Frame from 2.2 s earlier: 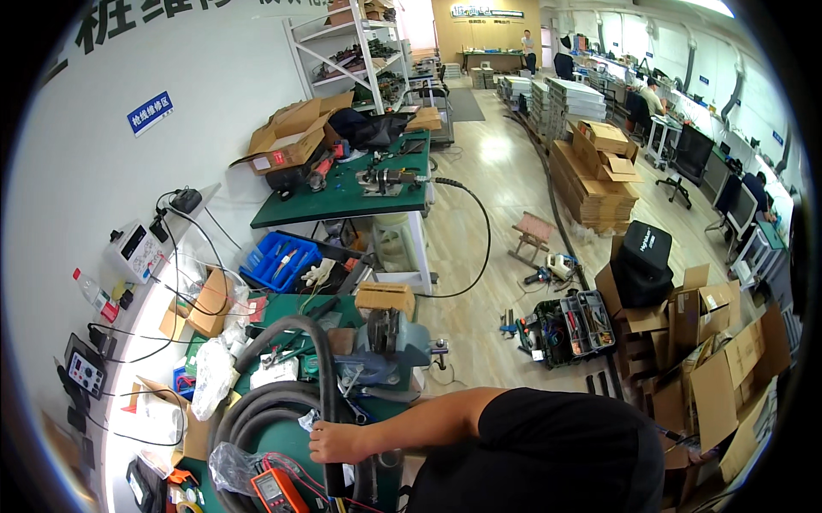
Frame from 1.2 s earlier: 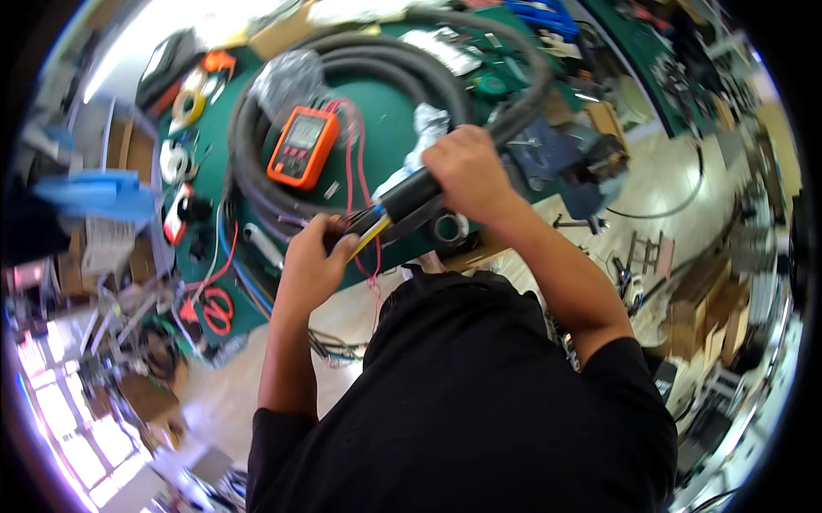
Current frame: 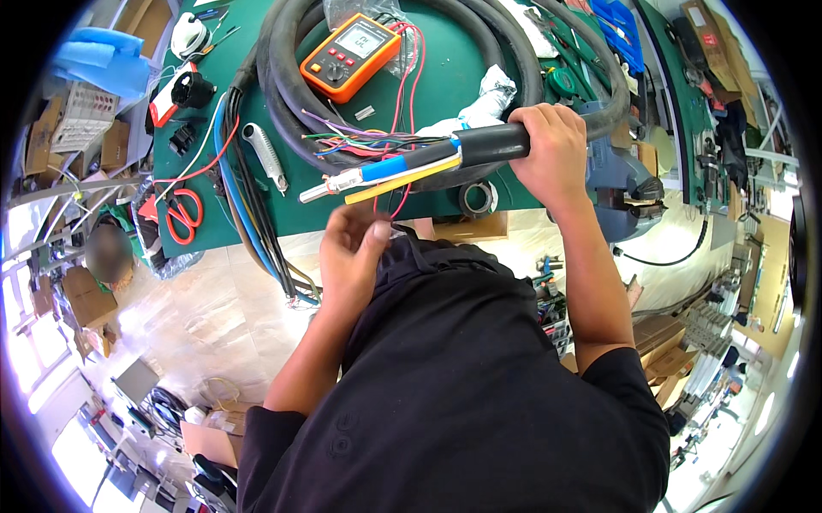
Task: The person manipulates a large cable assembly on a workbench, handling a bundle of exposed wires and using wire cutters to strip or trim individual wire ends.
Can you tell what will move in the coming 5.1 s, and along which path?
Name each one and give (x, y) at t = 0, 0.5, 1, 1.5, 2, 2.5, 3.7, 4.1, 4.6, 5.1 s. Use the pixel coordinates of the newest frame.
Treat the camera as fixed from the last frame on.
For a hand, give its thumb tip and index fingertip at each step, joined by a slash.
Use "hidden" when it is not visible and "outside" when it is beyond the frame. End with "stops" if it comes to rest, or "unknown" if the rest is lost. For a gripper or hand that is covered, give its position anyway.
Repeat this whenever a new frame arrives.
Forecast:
thick black multi-core cable: (491, 144) (496, 134) (498, 132) (499, 134) (492, 131) (495, 130) (507, 111) (518, 101) (517, 96) (511, 103)
left hand: (380, 225)/(372, 211) (358, 187)/(331, 162) (320, 187)/(318, 172) (330, 186)/(302, 161) (388, 165)/(402, 129) (416, 106)/(428, 95) (330, 137)/(331, 120) (353, 88)/(365, 75) (360, 92)/(361, 75) (333, 119)/(330, 111)
right hand: (517, 138)/(515, 122) (522, 131)/(521, 113) (520, 128)/(521, 109) (519, 124)/(522, 107) (518, 128)/(518, 110) (518, 129)/(517, 110) (525, 117)/(528, 97) (528, 111)/(534, 88) (532, 108)/(535, 84) (528, 111)/(531, 90)

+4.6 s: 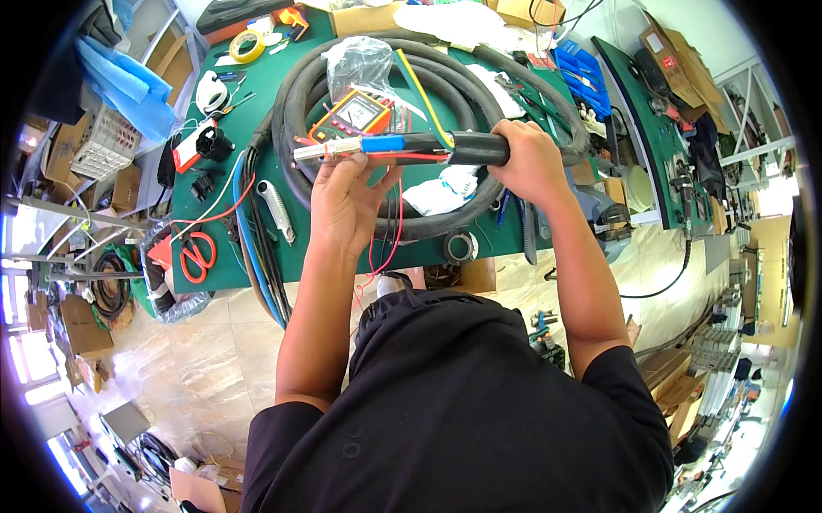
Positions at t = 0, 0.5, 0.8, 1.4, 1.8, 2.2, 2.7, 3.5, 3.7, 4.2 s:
thick black multi-core cable: (478, 149) (474, 156) (471, 151) (465, 158) (463, 162) (465, 164) (473, 171) (473, 157) (467, 161) (473, 165)
left hand: (359, 151)/(360, 139) (339, 172)/(336, 167) (342, 195)/(344, 192) (454, 275)/(450, 268) (398, 251)/(395, 233) (328, 204)/(325, 183) (325, 155)/(329, 153) (425, 261)/(433, 229) (474, 243)/(484, 209) (341, 234)/(339, 221)
right hand: (495, 159)/(495, 139) (493, 162)/(493, 144) (490, 157)/(490, 141) (486, 163)/(488, 147) (486, 165)/(487, 151) (486, 166)/(487, 151) (493, 174)/(493, 157) (491, 163)/(492, 147) stops

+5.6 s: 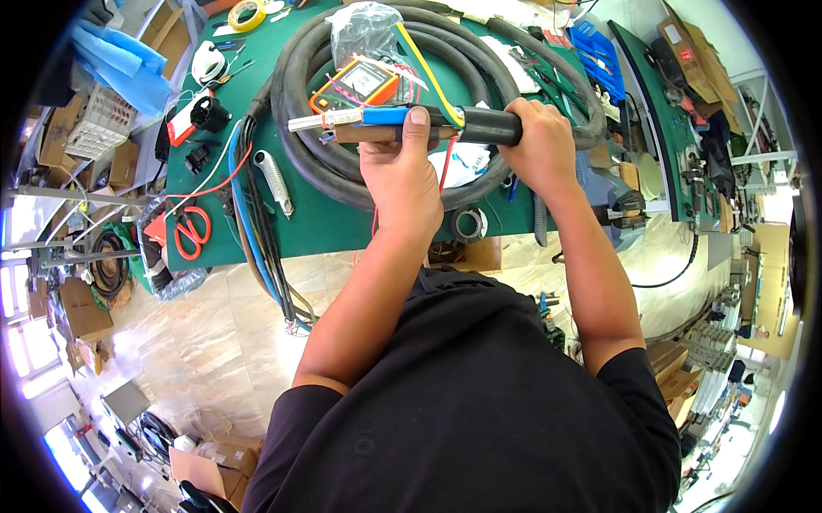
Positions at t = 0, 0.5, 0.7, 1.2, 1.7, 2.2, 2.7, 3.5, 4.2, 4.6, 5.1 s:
thick black multi-core cable: (489, 127) (473, 138) (475, 146) (476, 147) (484, 144) (464, 158) (455, 174) stops
left hand: (420, 107)/(411, 102) (371, 128)/(389, 127) (365, 147)/(391, 137) (356, 152)/(390, 145) (384, 149)/(392, 135) (386, 172)/(389, 158) (386, 199)/(397, 200) (340, 227)/(349, 230) (331, 397)/(332, 386) (333, 420)/(335, 412) (241, 357)/(249, 351)
right hand: (504, 132)/(508, 117) (496, 136)/(496, 124) (496, 142)/(496, 128) (500, 146)/(499, 129) (503, 143)/(504, 126) (495, 174)/(494, 126) (488, 232)/(490, 201) (477, 245)/(473, 224) (499, 305)/(494, 298) (494, 324)/(491, 320) (454, 319)/(455, 314)

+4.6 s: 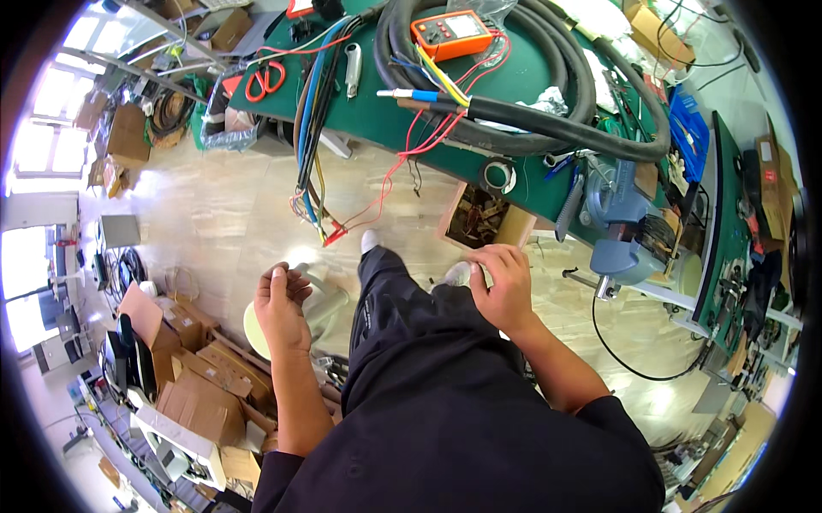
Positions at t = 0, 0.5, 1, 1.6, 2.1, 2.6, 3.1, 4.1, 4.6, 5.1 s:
silver utility knife: (352, 69) (352, 69) (352, 69) (352, 69) (352, 69) (365, 72) (345, 50) (307, 127) (311, 176) (335, 235)
left hand: (277, 269)/(285, 267) (243, 181)/(252, 182) (245, 151)/(253, 155) (310, 169)/(294, 152) (336, 98)/(350, 77) (358, 83)/(375, 83) (350, 41)/(361, 35) (316, 97)/(353, 121) (324, 154)/(352, 174) (412, 100)/(415, 115)
right hand: (476, 268)/(475, 260) (444, 257)/(446, 254) (372, 277)/(378, 275) (394, 300)/(396, 299) (405, 296)/(407, 296) (338, 271)/(343, 274) (319, 232)/(328, 233) (303, 148)/(309, 137) (318, 192)/(317, 176) (337, 235)/(332, 225)

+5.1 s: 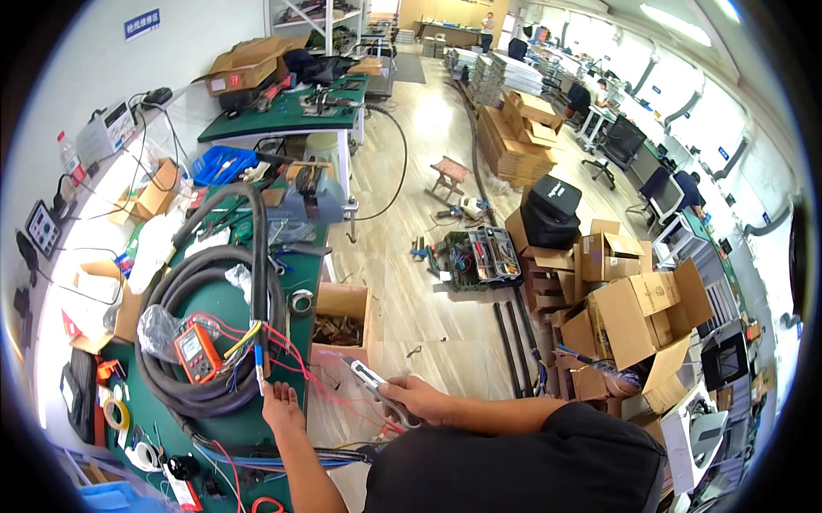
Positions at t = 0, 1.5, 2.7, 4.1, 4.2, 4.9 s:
silver utility knife: (380, 390) (397, 379) (261, 316) (262, 319) (262, 320) (247, 320)
left hand: (261, 384)/(273, 383) (267, 368)/(271, 358) (266, 383)/(269, 376) (295, 352)/(291, 369) (295, 351)/(290, 368) (268, 362)/(269, 381)
right hand: (380, 388)/(377, 401) (397, 378)/(398, 390) (271, 318)/(254, 312) (274, 321)/(257, 314) (275, 322)/(257, 314) (259, 324)/(242, 315)

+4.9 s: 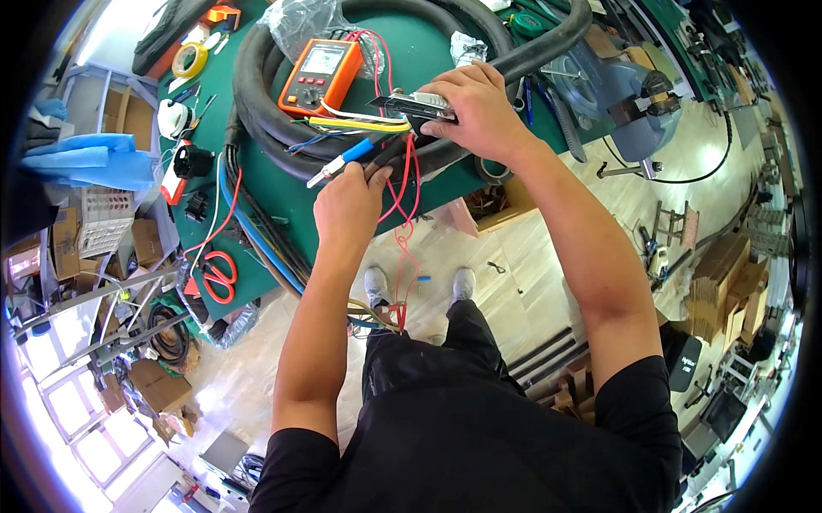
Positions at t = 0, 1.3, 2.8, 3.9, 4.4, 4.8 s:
thick black multi-core cable: (434, 113) (385, 156) (380, 158) stops
silver utility knife: (420, 106) (378, 153) (383, 152) (453, 278) (356, 345) (192, 275)
left hand: (385, 170)/(362, 185) (350, 208)/(338, 212) (345, 209)/(341, 207) (326, 290)/(326, 276) (362, 363)/(363, 354) (219, 266)/(211, 264)
right hand: (428, 126)/(422, 95) (386, 173)/(373, 138) (387, 180)/(380, 140) (435, 284)/(441, 280) (405, 358)/(398, 344) (410, 377)/(414, 370)

